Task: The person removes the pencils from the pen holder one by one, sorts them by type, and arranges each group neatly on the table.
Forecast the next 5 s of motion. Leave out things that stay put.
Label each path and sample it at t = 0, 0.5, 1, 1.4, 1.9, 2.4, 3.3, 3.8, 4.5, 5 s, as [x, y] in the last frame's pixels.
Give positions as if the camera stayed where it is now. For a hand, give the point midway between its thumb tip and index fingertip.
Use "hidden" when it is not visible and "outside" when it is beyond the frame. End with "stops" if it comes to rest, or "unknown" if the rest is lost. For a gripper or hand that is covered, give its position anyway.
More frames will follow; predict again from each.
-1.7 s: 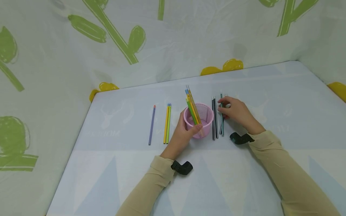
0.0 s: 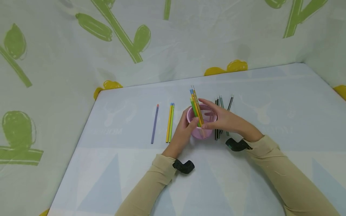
green pencil with black tip: [196, 114] [195, 119] [176, 109] [163, 110] [164, 120] [166, 123] stops
gold striped pencil: [198, 106] [198, 106] [198, 106] [198, 106] [198, 106] [198, 106] [198, 106] [191, 114] [235, 87] [235, 105]
left hand: [195, 111] [194, 111] [168, 97] [160, 97] [163, 110] [168, 113] [190, 110] [190, 108] [193, 111] [193, 112]

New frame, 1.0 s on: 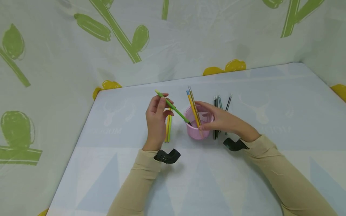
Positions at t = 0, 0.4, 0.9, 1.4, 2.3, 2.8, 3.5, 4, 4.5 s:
green pencil with black tip: [174, 108] [161, 109] [162, 120] [165, 123] stops
gold striped pencil: [195, 107] [195, 107] [195, 107] [195, 107] [195, 107] [188, 114] [232, 86] [233, 104] [233, 114]
left hand: [166, 97] [158, 97] [162, 109] [167, 113] [188, 109] [188, 108] [191, 110] stops

